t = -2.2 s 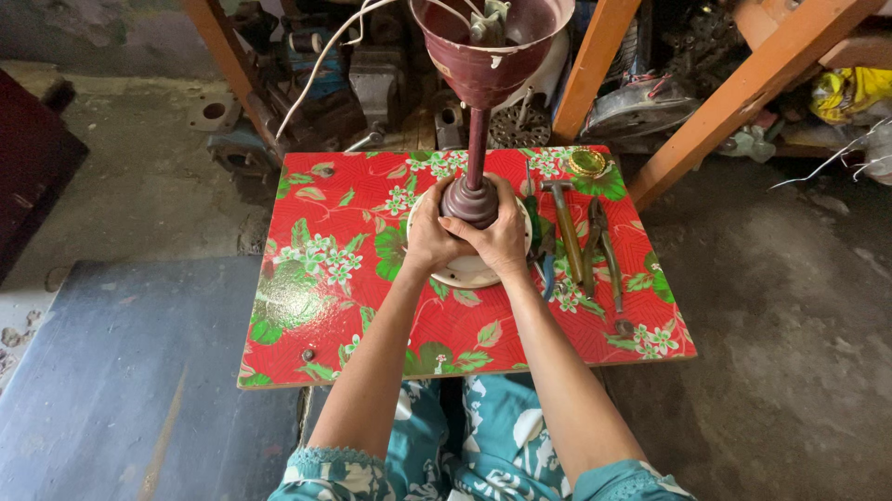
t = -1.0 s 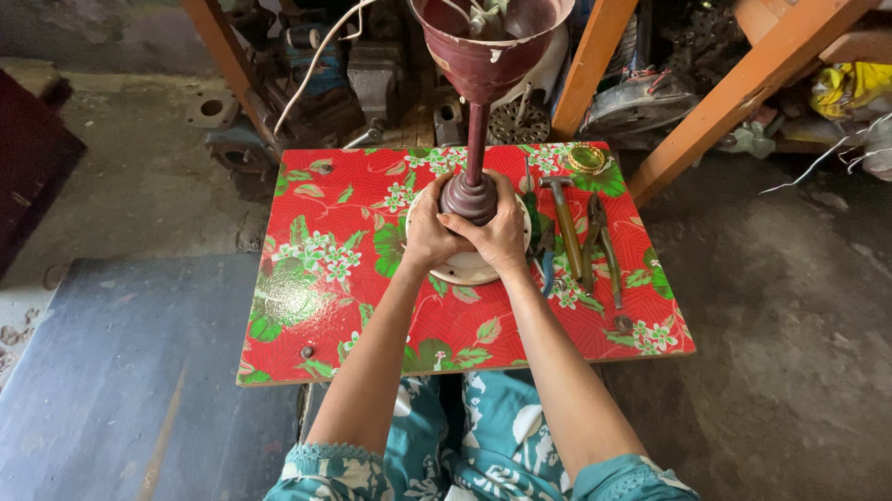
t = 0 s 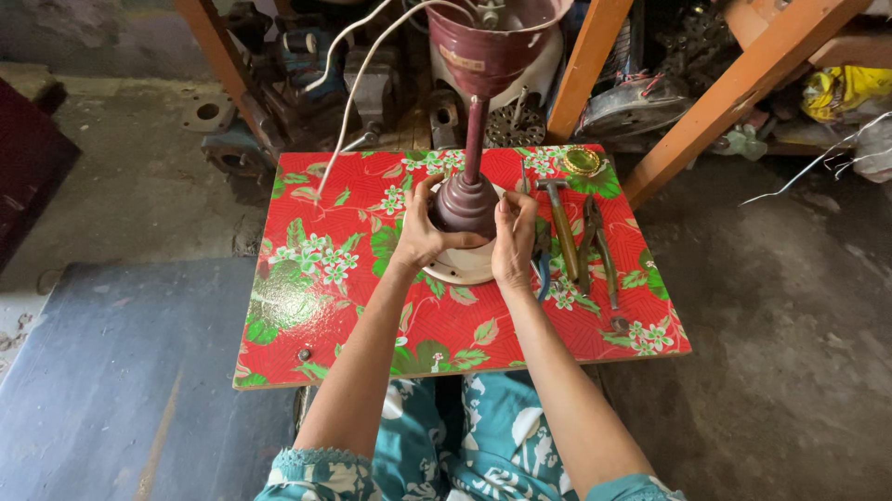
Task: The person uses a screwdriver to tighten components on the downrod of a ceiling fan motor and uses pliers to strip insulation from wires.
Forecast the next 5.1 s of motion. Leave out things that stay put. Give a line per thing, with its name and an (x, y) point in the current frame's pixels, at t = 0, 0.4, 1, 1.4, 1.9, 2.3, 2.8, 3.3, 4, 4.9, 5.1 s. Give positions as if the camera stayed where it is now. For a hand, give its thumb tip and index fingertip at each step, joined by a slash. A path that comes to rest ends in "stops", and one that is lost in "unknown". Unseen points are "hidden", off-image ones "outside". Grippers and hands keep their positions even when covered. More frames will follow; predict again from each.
green screwdriver handle: (526, 232) (526, 232) (526, 232) (526, 232) (526, 232) (526, 232) (531, 232) (558, 237) (533, 258) (525, 281) (525, 283)
metal screwdriver shaft: (524, 178) (524, 178) (524, 178) (524, 178) (524, 178) (524, 178) (495, 191) (506, 176) (470, 205) (469, 228) (469, 230)
left hand: (481, 245)/(439, 176) (465, 218)/(433, 174) (425, 191)/(427, 171) (467, 224)/(423, 170) (469, 231)/(438, 178) (468, 231)/(439, 177) (472, 234)/(444, 179) (476, 232)/(445, 177) (485, 203)/(471, 200) (494, 207)/(462, 167) (495, 208)/(463, 165)
right hand: (501, 203)/(503, 195) (503, 204)/(498, 192) (510, 199)/(499, 204) (525, 199)/(512, 190) (540, 205)/(543, 201) (531, 236)/(538, 224) (544, 233)/(555, 216) (559, 241)/(561, 239) (540, 278)/(549, 263) (524, 274)/(534, 259) (523, 274)/(532, 259)

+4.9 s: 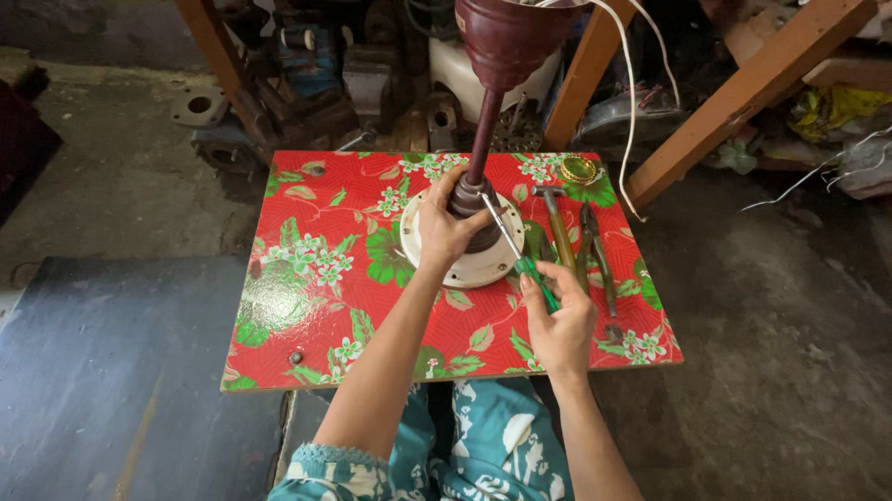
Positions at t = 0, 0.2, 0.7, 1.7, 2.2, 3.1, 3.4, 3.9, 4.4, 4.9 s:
green screwdriver handle: (539, 285) (539, 287) (537, 284) (563, 275) (508, 281) (472, 257) (485, 282) (469, 261) (469, 270) (459, 264)
metal screwdriver shaft: (502, 227) (503, 229) (505, 229) (524, 221) (463, 219) (460, 192) (472, 197) (462, 188) (454, 200) (474, 203)
left hand: (501, 213)/(470, 173) (502, 214)/(471, 171) (500, 216)/(470, 171) (495, 221)/(458, 166) (457, 209)/(469, 191) (442, 163)/(452, 182) (411, 151)/(438, 169) (419, 159)/(439, 174) (427, 170)/(445, 194) (475, 256)/(470, 250)
right hand: (530, 280)/(539, 265) (528, 280)/(537, 265) (523, 278)/(532, 268) (529, 264)/(540, 249) (514, 260)/(502, 264) (468, 258)/(461, 280) (491, 254)/(477, 290) (480, 245)/(464, 271) (465, 263)/(474, 260) (499, 222)/(490, 215)

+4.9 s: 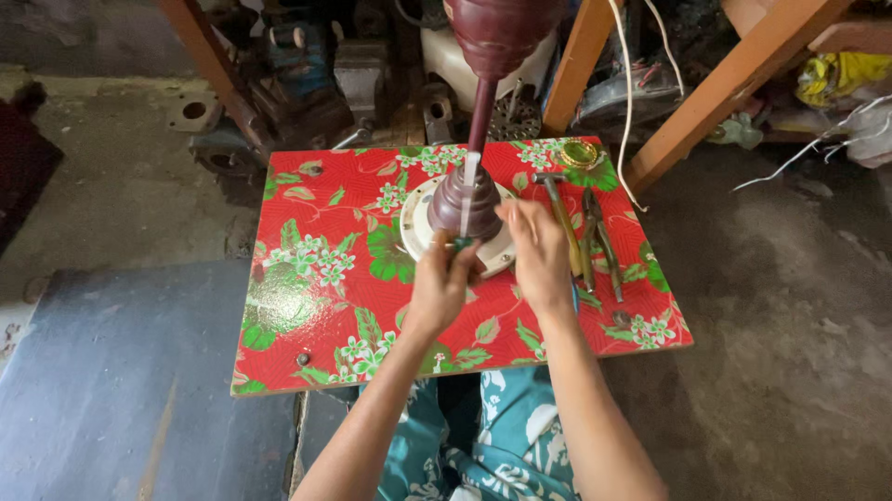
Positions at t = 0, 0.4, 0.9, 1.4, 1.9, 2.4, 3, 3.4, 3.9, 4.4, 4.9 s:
green screwdriver handle: (459, 257) (478, 263) (480, 274) (484, 298) (450, 233) (444, 221) (442, 217) (437, 227) (439, 247) (439, 252) (434, 256)
metal screwdriver shaft: (467, 196) (506, 204) (512, 211) (583, 147) (517, 208) (511, 199) (501, 178) (496, 201) (494, 215) (492, 219) (490, 234)
left hand: (474, 248)/(470, 243) (494, 254)/(489, 258) (486, 265)/(480, 259) (483, 279)/(489, 300) (476, 246)/(471, 218) (468, 230)/(468, 204) (468, 228)/(465, 207) (465, 238)/(466, 214) (465, 251)/(457, 224) (464, 269)/(455, 230) (446, 252)/(450, 270)
right hand: (496, 213)/(487, 206) (524, 171)/(513, 197) (535, 170)/(520, 197) (678, 83)/(646, 121) (508, 207)/(492, 190) (481, 199)/(474, 197) (495, 187)/(500, 161) (502, 193)/(513, 193) (491, 206)/(503, 208) (485, 214)/(495, 212) (487, 238)/(495, 222)

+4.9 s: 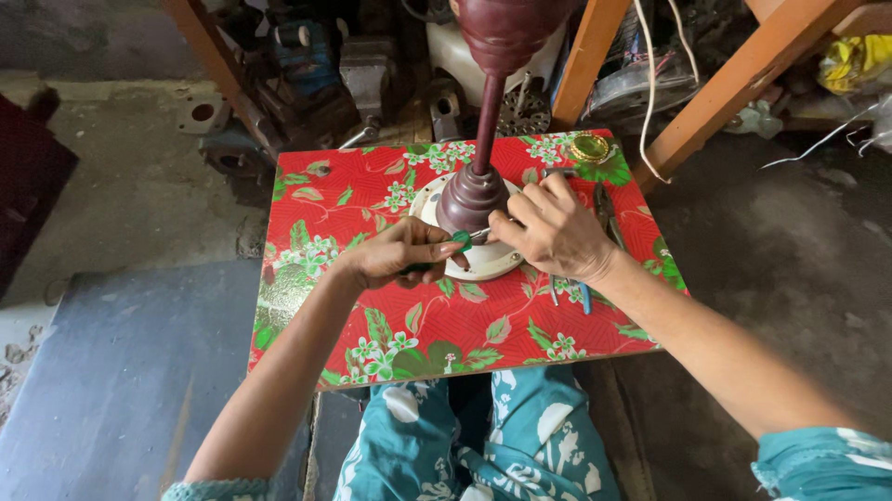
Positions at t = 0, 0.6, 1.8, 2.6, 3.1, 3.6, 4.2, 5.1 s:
green screwdriver handle: (440, 252) (438, 239) (539, 246) (561, 274) (560, 273) (557, 273) (558, 265) (591, 238)
metal screwdriver shaft: (499, 230) (498, 216) (487, 185) (512, 208) (512, 211) (510, 211) (510, 207) (525, 198)
left hand: (454, 248)/(458, 267) (457, 249)/(455, 235) (483, 198)/(439, 143) (500, 196)/(476, 153) (502, 193)/(480, 159) stops
right hand: (496, 233)/(504, 217) (509, 220)/(504, 218) (528, 263)/(536, 234) (562, 283)/(566, 256) (556, 287)/(556, 262) (558, 292)/(556, 264) (554, 270)/(571, 249) (573, 225)/(584, 223)

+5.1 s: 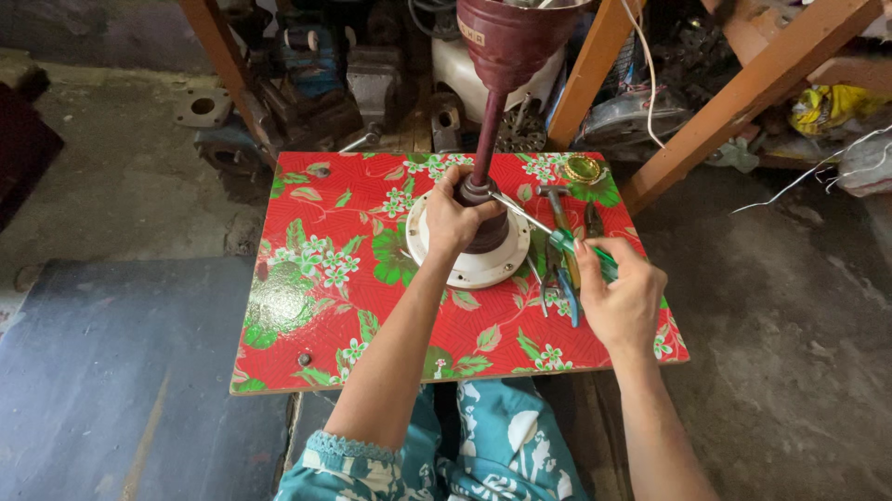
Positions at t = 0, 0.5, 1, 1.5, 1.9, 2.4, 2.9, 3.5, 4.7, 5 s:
green screwdriver handle: (584, 255) (610, 242) stops
metal screwdriver shaft: (524, 214) (548, 189) (528, 210) stops
right hand: (568, 241)/(578, 240) (585, 240)/(601, 231) (600, 227)/(601, 236) (604, 229)/(607, 240) stops

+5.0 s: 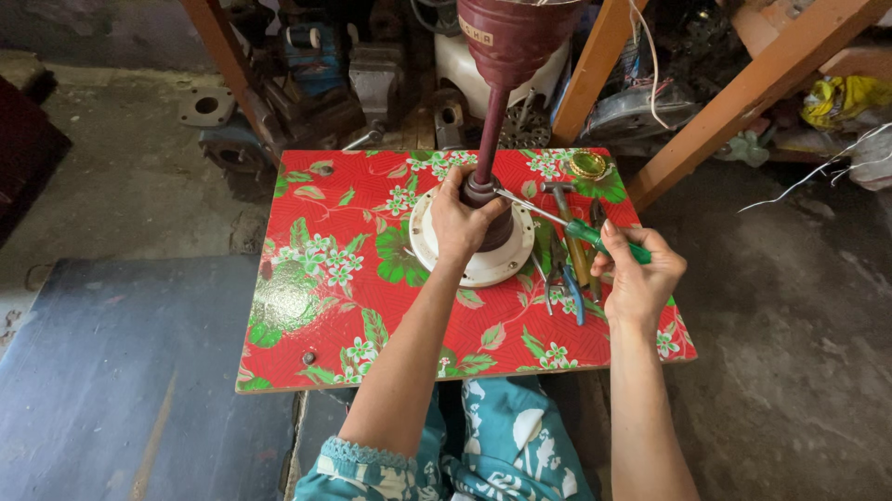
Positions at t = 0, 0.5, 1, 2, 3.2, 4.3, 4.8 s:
green screwdriver handle: (609, 241) (600, 242) (619, 254) (563, 282) (559, 280) stops
metal screwdriver shaft: (532, 207) (527, 209) (551, 202) (513, 224) stops
right hand: (608, 224)/(610, 236) (595, 225)/(594, 242) (595, 244)/(601, 236) (576, 270)/(566, 277) (552, 269)/(551, 274) (542, 268)/(552, 257) (541, 271)/(555, 262)

